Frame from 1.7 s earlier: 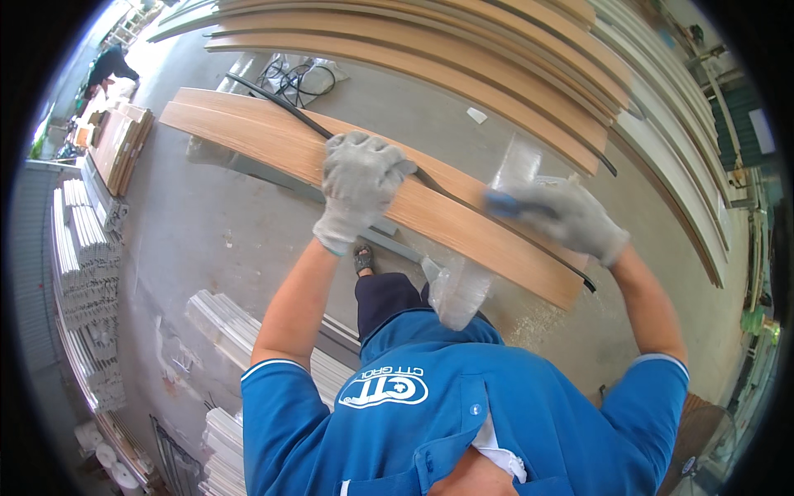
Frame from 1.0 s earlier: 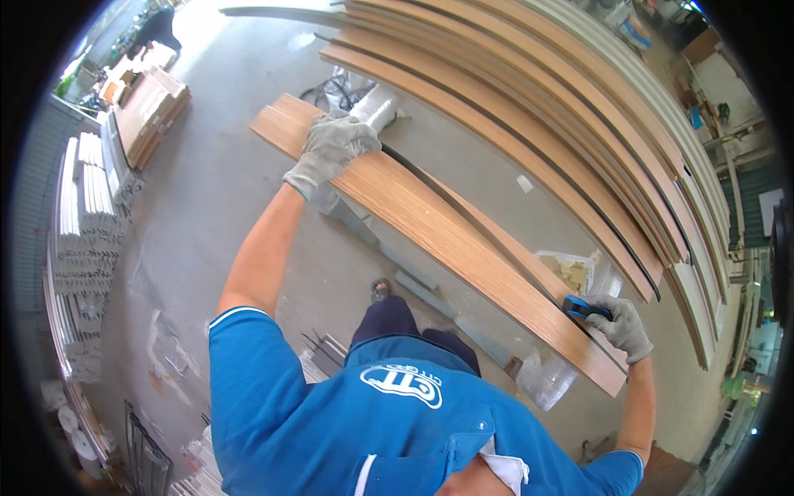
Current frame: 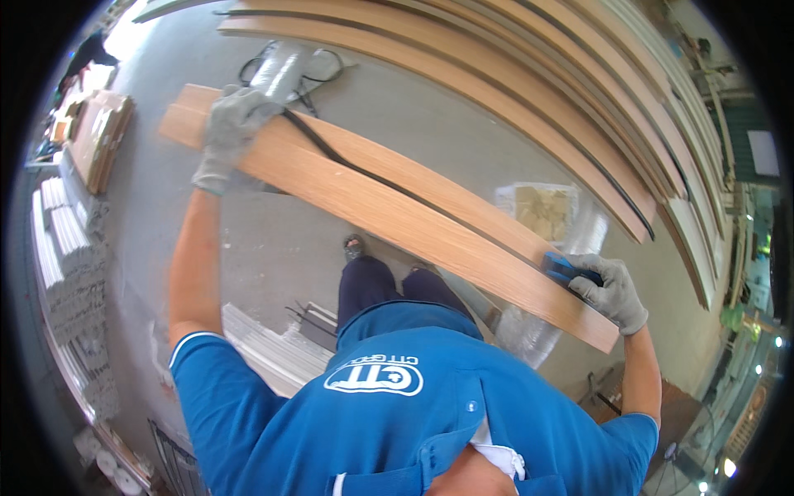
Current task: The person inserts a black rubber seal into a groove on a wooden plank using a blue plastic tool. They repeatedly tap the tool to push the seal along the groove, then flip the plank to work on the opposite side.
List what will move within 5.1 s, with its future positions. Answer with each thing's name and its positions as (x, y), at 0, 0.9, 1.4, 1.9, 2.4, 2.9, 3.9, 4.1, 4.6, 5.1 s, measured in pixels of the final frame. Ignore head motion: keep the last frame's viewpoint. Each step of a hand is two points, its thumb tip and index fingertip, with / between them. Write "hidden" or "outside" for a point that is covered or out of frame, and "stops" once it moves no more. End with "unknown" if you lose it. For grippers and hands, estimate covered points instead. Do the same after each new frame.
blue-handled cutter tool: (571, 270) (405, 163) (251, 104) (221, 93) (211, 89) (212, 90) (222, 72) (244, 42) (184, 157) (216, 152)
short black rubber seal strip: (409, 196) (265, 124) (235, 121) (200, 116) (202, 113) (216, 113) (139, 130) (139, 130) (317, 142) (307, 141)
long black rubber seal strip: (292, 72) (292, 72) (292, 72) (292, 72) (292, 72) (292, 72) (292, 72) (292, 72) (193, 66) (181, 66)
left hand: (276, 109)/(268, 106) (195, 99)/(200, 98) (199, 95)/(205, 95) (195, 90)/(203, 97) (198, 94)/(203, 101) (200, 93)/(205, 100) (188, 126)/(237, 121) (156, 129)/(175, 115) (219, 131)/(232, 131) (194, 134)/(201, 140)
right hand: (575, 286)/(567, 263) (416, 174)/(407, 151) (257, 112)/(257, 99) (224, 99)/(225, 86) (215, 95)/(217, 83) (213, 95)/(216, 84) (185, 114)/(217, 86) (214, 86)/(247, 55) (169, 175)/(192, 169) (203, 173)/(219, 166)

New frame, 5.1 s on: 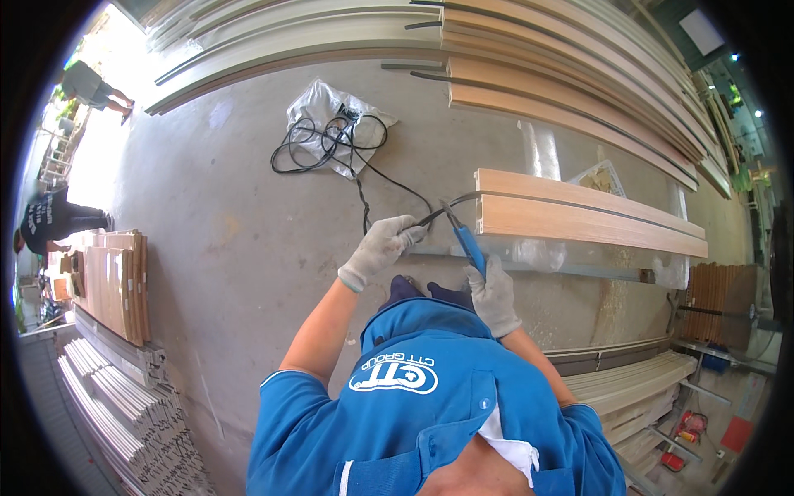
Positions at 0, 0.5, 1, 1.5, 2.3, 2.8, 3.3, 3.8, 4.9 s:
blue-handled cutter tool: (468, 242) (470, 288) (497, 292) (650, 276) (620, 268) (284, 312) (382, 238) (448, 234) (443, 250)
short grooved wooden plank: (602, 213) (602, 213) (602, 213) (622, 221) (538, 200) (288, 254) (313, 230) (393, 226) (472, 197)
short black rubber seal strip: (602, 211) (601, 213) (601, 213) (619, 214) (533, 194) (296, 252) (320, 233) (397, 230) (467, 199)
long black rubber seal strip: (335, 149) (336, 148) (343, 164) (361, 145) (333, 141) (299, 157) (304, 149) (319, 163) (317, 177)
left hand: (424, 230)/(423, 235) (421, 229)/(419, 246) (346, 190)/(354, 196) (447, 184)/(432, 210) (241, 243)/(244, 228) (142, 346)/(146, 340) (174, 313)/(175, 306) (300, 244)/(300, 240) (392, 218)/(392, 217)
right hand: (466, 267)/(477, 254) (470, 293)/(480, 288) (505, 302)/(518, 294) (653, 258)/(653, 251) (590, 241)/(600, 230) (264, 358)/(258, 348) (369, 227)/(367, 229) (443, 222)/(441, 224) (432, 247)/(434, 250)

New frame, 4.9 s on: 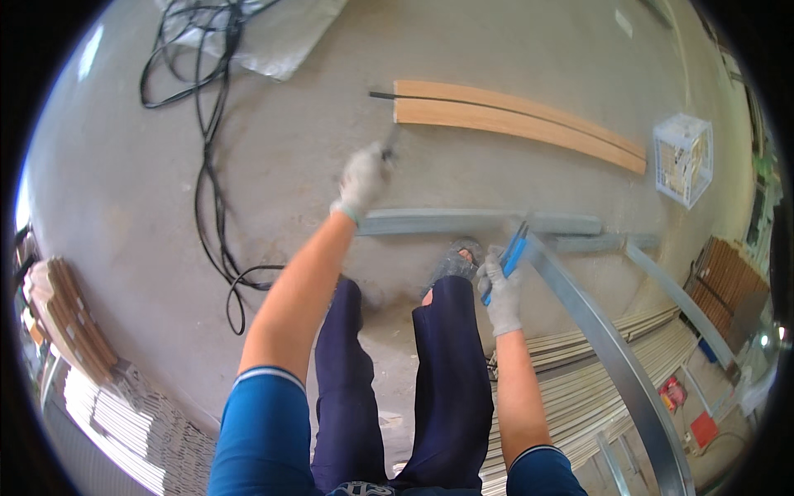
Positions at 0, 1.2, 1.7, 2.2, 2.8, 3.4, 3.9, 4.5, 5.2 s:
long black rubber seal strip: (205, 99) (185, 31) (290, 39) (405, 59) (356, 83) (174, 115) (167, 114) stops

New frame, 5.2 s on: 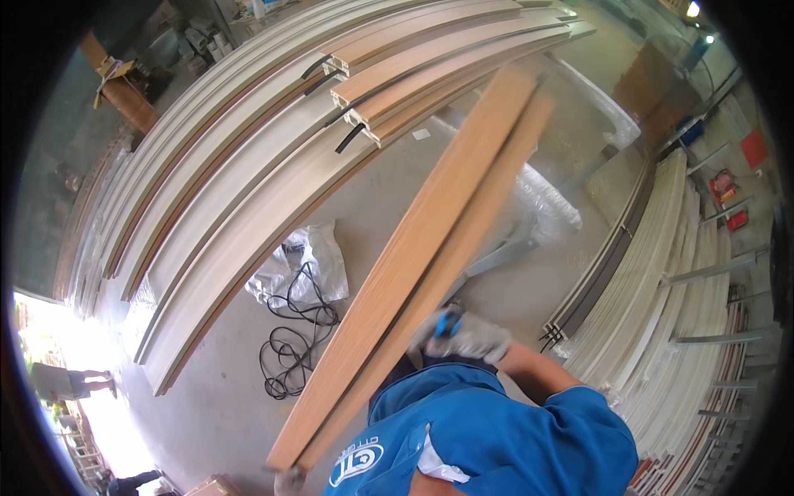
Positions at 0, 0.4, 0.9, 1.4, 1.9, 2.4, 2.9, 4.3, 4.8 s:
blue-handled cutter tool: (447, 322) (381, 360) (447, 257) (463, 229) (467, 222) (425, 258) (415, 276) (534, 83) (567, 100)
short grooved wooden plank: (428, 260) (360, 350) (415, 273) (433, 242) (438, 236) (442, 230) stops
stack of short wooden planks: (440, 62) (440, 62) (440, 62) (440, 62) (440, 62) (440, 62) (440, 62) (469, 69) (497, 100)
left hand: (298, 456)/(297, 451) (305, 471)/(302, 468) (356, 351)/(354, 344) (382, 297)/(379, 293) (392, 284)/(388, 289) (405, 289)/(404, 286) (417, 309)/(414, 303) (343, 120)/(335, 130) (395, 193)/(338, 158)
right hand: (434, 343)/(423, 339) (369, 354)/(366, 358) (440, 248)/(437, 249) (456, 219)/(456, 222) (460, 214)/(460, 217) (422, 247)/(420, 251) (408, 276)/(407, 276) (533, 65)/(525, 67) (568, 88)/(554, 83)

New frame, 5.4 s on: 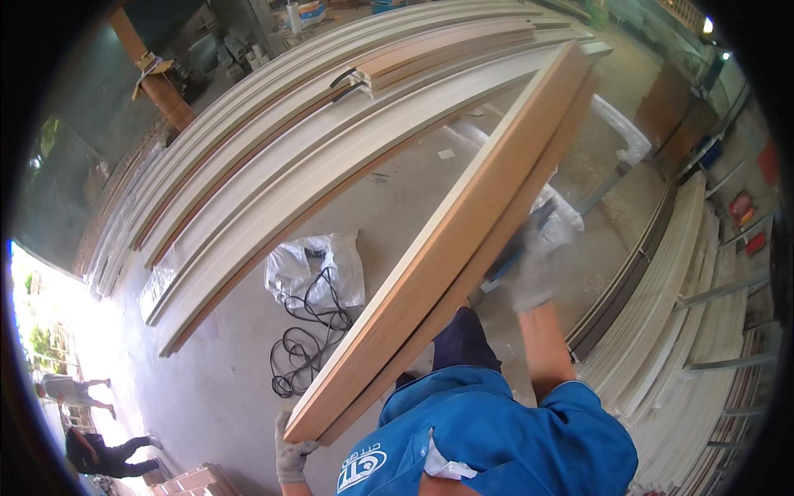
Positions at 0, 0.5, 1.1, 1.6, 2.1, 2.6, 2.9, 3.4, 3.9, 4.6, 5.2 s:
blue-handled cutter tool: (511, 254) (402, 361) (455, 285) (471, 254) (480, 244) (476, 219) (460, 223) (437, 244) (399, 274) (392, 297) (409, 254)
stack of short wooden planks: (465, 242) (372, 356) (429, 280) (443, 259) (452, 252) stops
left hand: (316, 445)/(293, 414) outside/(299, 482) (340, 387)/(331, 372) (380, 318)/(375, 307) (394, 301)/(388, 293) (400, 294)/(393, 285) (401, 290)/(391, 285) (408, 280)/(398, 276) (369, 346)/(364, 350) (403, 321)/(404, 319) (354, 378)/(350, 382)
right hand: (539, 218)/(511, 216) (401, 333)/(381, 346) (462, 262)/(453, 264) (477, 240)/(473, 242) (484, 230)/(480, 234) (472, 221)/(478, 220) (458, 226)/(463, 221) (433, 232)/(429, 236) (391, 274)/(392, 275) (384, 302)/(386, 301) (400, 245)/(400, 250)

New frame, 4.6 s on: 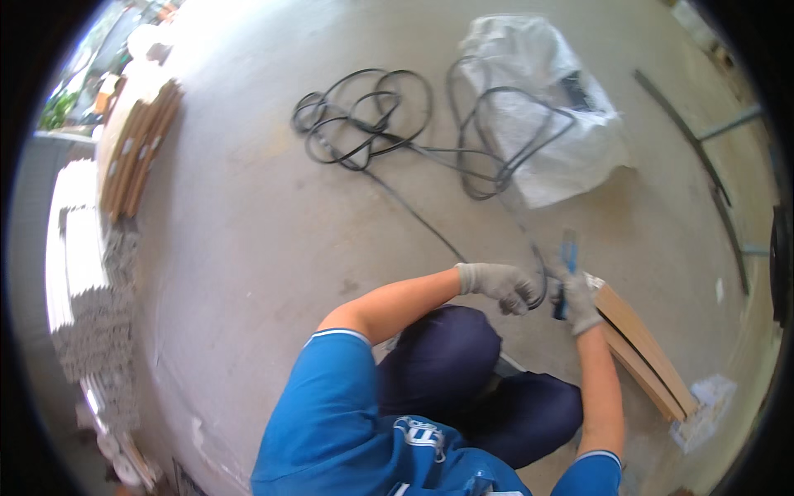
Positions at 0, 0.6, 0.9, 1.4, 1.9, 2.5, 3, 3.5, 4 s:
blue-handled cutter tool: (566, 273) (653, 297) (642, 284) (553, 251) (666, 195) hidden hidden hidden hidden
long black rubber seal strip: (409, 136) (429, 133) (413, 134) (430, 144) (493, 175) hidden (309, 169) (430, 162) (439, 160)
left hand: (522, 315)/(524, 310) (369, 227)/(360, 223) (402, 226)/(397, 214) (467, 182)/(454, 180) (606, 199)/(624, 132) (550, 456)/(582, 400) unknown
right hand: (554, 260)/(551, 257) (667, 276)/(659, 277) (646, 263)/(643, 248) (541, 252)/(551, 235) (641, 187)/(636, 174) unknown

